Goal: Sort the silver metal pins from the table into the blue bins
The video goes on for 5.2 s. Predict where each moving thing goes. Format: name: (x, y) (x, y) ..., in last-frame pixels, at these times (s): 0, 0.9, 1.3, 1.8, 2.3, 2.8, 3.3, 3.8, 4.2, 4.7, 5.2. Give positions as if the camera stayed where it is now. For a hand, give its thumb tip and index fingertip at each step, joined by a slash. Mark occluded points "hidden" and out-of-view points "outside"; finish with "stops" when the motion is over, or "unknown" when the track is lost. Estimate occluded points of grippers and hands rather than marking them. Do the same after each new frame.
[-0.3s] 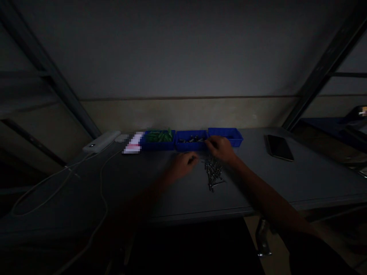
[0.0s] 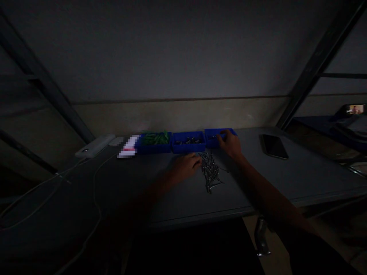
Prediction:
silver metal pin: hidden (191, 154) (218, 136) hidden hidden hidden hidden hidden hidden hidden hidden
silver metal pin: hidden (191, 173) (193, 172) (189, 159) (190, 153) (214, 137) hidden hidden hidden hidden hidden
silver metal pin: hidden hidden hidden hidden hidden hidden (190, 154) (192, 152) (201, 144) hidden hidden
left hand: (200, 164)/(200, 165) (188, 154)/(189, 159) (191, 173)/(192, 173) (186, 159)/(186, 161) (187, 153)/(188, 157) (197, 170)/(198, 171) (185, 154)/(187, 155) (189, 155)/(189, 155) (196, 155)/(198, 157) (194, 155)/(195, 159) (193, 152)/(194, 152)
right hand: (218, 135)/(220, 133) (195, 155)/(195, 157) (220, 132)/(223, 137) (192, 162)/(191, 160) (193, 156)/(194, 158) (216, 133)/(219, 141) (196, 159)/(193, 156) (195, 153)/(194, 154) (203, 144)/(206, 150) (202, 149)/(202, 148) (199, 150)/(200, 152)

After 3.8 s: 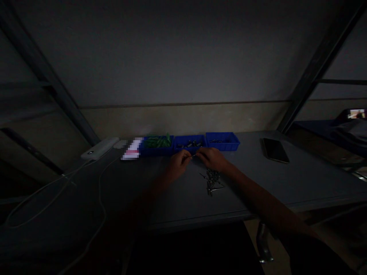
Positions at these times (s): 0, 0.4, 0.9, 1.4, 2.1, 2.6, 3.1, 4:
silver metal pin: (194, 155) (202, 147) hidden hidden hidden hidden hidden hidden
silver metal pin: hidden hidden (199, 158) (198, 152) (221, 139) hidden hidden hidden
left hand: (191, 158)/(191, 157) (197, 158)/(199, 159) (195, 157)/(196, 161) (195, 154)/(196, 155) (200, 161)/(203, 161) (195, 154)/(196, 154) stops
right hand: (197, 155)/(196, 156) (204, 147)/(207, 153) (204, 152)/(204, 151) (200, 152)/(202, 155) (222, 135)/(225, 138) (201, 144)/(202, 155) (199, 146)/(204, 156) (202, 146)/(208, 157)

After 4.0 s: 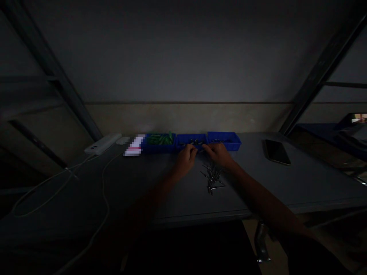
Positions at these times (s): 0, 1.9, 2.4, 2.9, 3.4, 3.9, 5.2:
silver metal pin: hidden (192, 153) (189, 159) (187, 155) (194, 154) (218, 140) hidden
right hand: (203, 144)/(209, 156) (196, 155)/(199, 162) (192, 161)/(192, 162) (192, 158)/(192, 161) (197, 153)/(198, 159) (217, 135)/(219, 137) (193, 158)/(194, 156)

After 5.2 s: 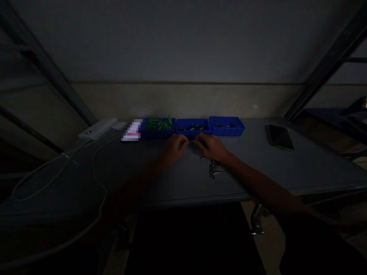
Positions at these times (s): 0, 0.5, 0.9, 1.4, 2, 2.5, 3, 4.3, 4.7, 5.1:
silver metal pin: (192, 141) (192, 141) (196, 139) (197, 137) (196, 138) (197, 136) hidden (196, 136) (198, 136) (229, 122)
left hand: (187, 142)/(188, 143) (189, 144)/(189, 143) (194, 151)/(191, 151) (186, 227)/(191, 217) (197, 186)/(192, 195) (257, 182)/(255, 185) (211, 141)/(207, 148) (190, 135)/(191, 139) (195, 137)/(195, 141) (204, 158)/(203, 157)
right hand: (194, 143)/(195, 141) (195, 141)/(198, 146) (198, 138)/(200, 143) (198, 137)/(201, 144) (197, 138)/(200, 144) (198, 137)/(199, 141) (198, 137)/(200, 143) (200, 137)/(199, 136) (201, 134)/(204, 142) (227, 119)/(230, 118)

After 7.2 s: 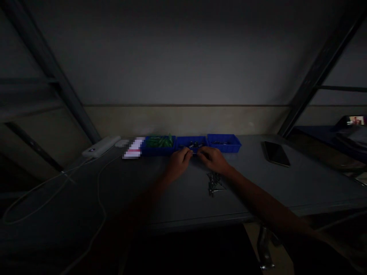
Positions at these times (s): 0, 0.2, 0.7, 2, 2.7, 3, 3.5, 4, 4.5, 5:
pile of silver metal pins: (214, 183) (214, 183) (214, 183) (194, 173) (197, 170) (197, 173) (192, 172) (193, 171) (192, 172) (199, 176)
silver metal pin: (195, 154) (205, 145) hidden hidden hidden hidden hidden hidden hidden hidden
left hand: (191, 152)/(192, 157) (195, 156)/(195, 161) (204, 167)/(208, 161) (188, 186)/(192, 166) (195, 195)/(196, 160) (204, 188)/(204, 164) (189, 152)/(191, 150) (181, 169)/(182, 166) (190, 173)/(189, 173) (183, 167)/(181, 169)
right hand: (198, 155)/(197, 156) (208, 145)/(208, 148) (215, 157)/(216, 149) (222, 203)/(207, 167) (213, 173)/(210, 155) (215, 190)/(206, 167) (192, 194)/(186, 162) (192, 179)/(191, 166) (187, 183)/(190, 170) (191, 167)/(190, 160)

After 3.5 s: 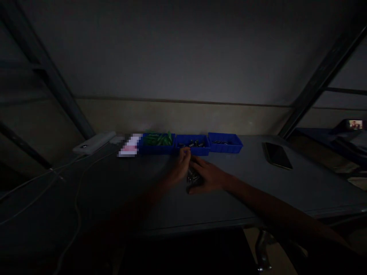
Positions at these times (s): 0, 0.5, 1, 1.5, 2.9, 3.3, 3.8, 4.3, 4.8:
pile of silver metal pins: (193, 175) (193, 175) (192, 175) (199, 180) stops
silver metal pin: hidden hidden hidden hidden (193, 159) (192, 157) (193, 156) (193, 158) (205, 146)
left hand: (188, 151)/(190, 150) (179, 170)/(181, 166) (189, 174)/(187, 174) (181, 167)/(179, 169) (191, 159)/(191, 158) (189, 159)/(188, 159) (189, 159)/(189, 160) (189, 159)/(189, 159) (189, 162)/(188, 166)
right hand: (191, 196)/(185, 162) (191, 181)/(190, 167) (185, 184)/(188, 170) (190, 168)/(189, 160) (196, 162)/(195, 163) (196, 160)/(196, 161) (197, 159)/(197, 161) (197, 158)/(197, 162) (209, 147)/(208, 149)

